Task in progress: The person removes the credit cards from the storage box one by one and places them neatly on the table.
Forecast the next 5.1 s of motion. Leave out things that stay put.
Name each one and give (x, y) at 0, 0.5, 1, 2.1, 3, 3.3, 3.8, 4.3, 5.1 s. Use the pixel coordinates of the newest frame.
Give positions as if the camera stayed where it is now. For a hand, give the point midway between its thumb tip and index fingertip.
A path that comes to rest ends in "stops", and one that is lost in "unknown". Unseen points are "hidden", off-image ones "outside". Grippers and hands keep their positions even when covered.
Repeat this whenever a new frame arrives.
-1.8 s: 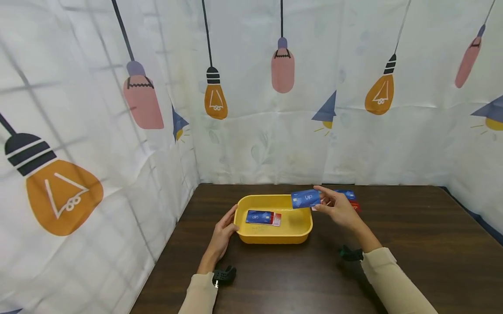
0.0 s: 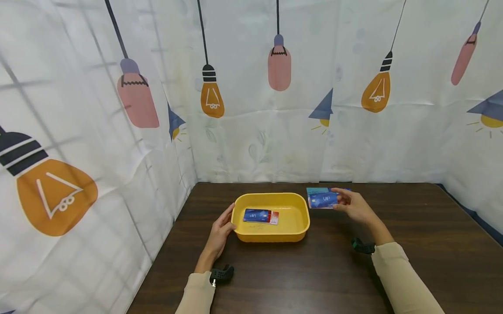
blue VIP card: (323, 200) (323, 210) (322, 214) stops
right hand: (326, 199) (325, 211) (323, 215) (325, 217) (325, 217) (326, 218) (325, 213) (323, 207) (322, 208)

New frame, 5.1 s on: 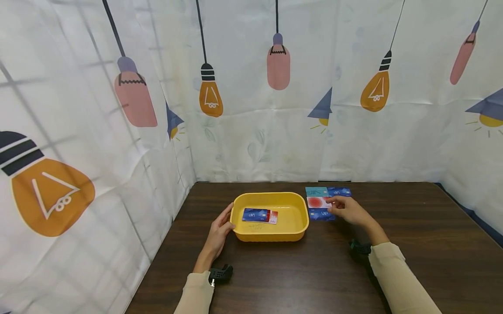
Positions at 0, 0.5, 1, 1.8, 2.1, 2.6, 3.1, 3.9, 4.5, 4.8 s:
right hand: (321, 207) (313, 203) (275, 210) (254, 213) (254, 215) (255, 219) (254, 218) (251, 212) (253, 207) (258, 207)

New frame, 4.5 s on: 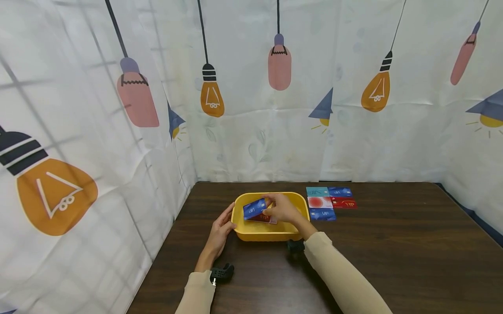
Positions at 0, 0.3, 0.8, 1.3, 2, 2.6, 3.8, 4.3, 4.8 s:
blue VIP card: (255, 208) (259, 208) (271, 209) (281, 206) (297, 208) (312, 205) (342, 204) (349, 211) (351, 215)
right hand: (254, 206) (259, 207) (273, 207) (283, 204) (301, 207) (317, 205) (347, 203) (354, 211) (356, 216)

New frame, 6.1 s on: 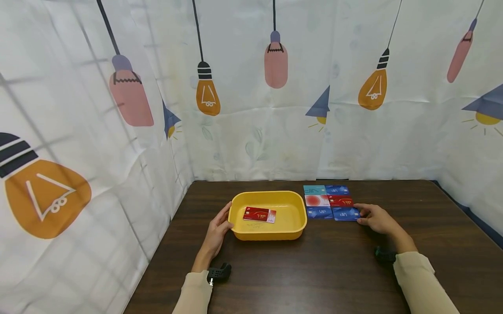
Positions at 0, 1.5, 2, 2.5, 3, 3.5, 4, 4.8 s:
right hand: (352, 215) (350, 215) (350, 215) (350, 215) (351, 211) (336, 202) (300, 206) (260, 205)

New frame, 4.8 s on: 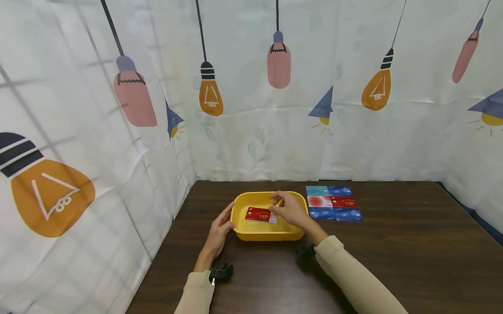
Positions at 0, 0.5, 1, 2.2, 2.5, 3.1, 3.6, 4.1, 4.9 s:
red VIP card: (258, 214) (258, 214) (258, 214) (257, 214) (258, 213) (258, 210) (258, 208) (257, 204) (272, 203)
right hand: (262, 205) (256, 209) (257, 214) (257, 217) (257, 216) (256, 210) (255, 207) (256, 203) (274, 202)

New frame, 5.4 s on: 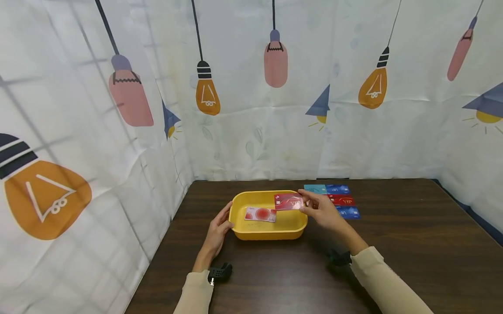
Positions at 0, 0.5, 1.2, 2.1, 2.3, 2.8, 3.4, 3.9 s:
red VIP card: (288, 201) (308, 204) (320, 204) (326, 209) (325, 211) (325, 216) (325, 220) (323, 223)
right hand: (292, 201) (311, 205) (323, 206) (330, 209) (329, 211) (328, 215) (327, 219) (326, 223)

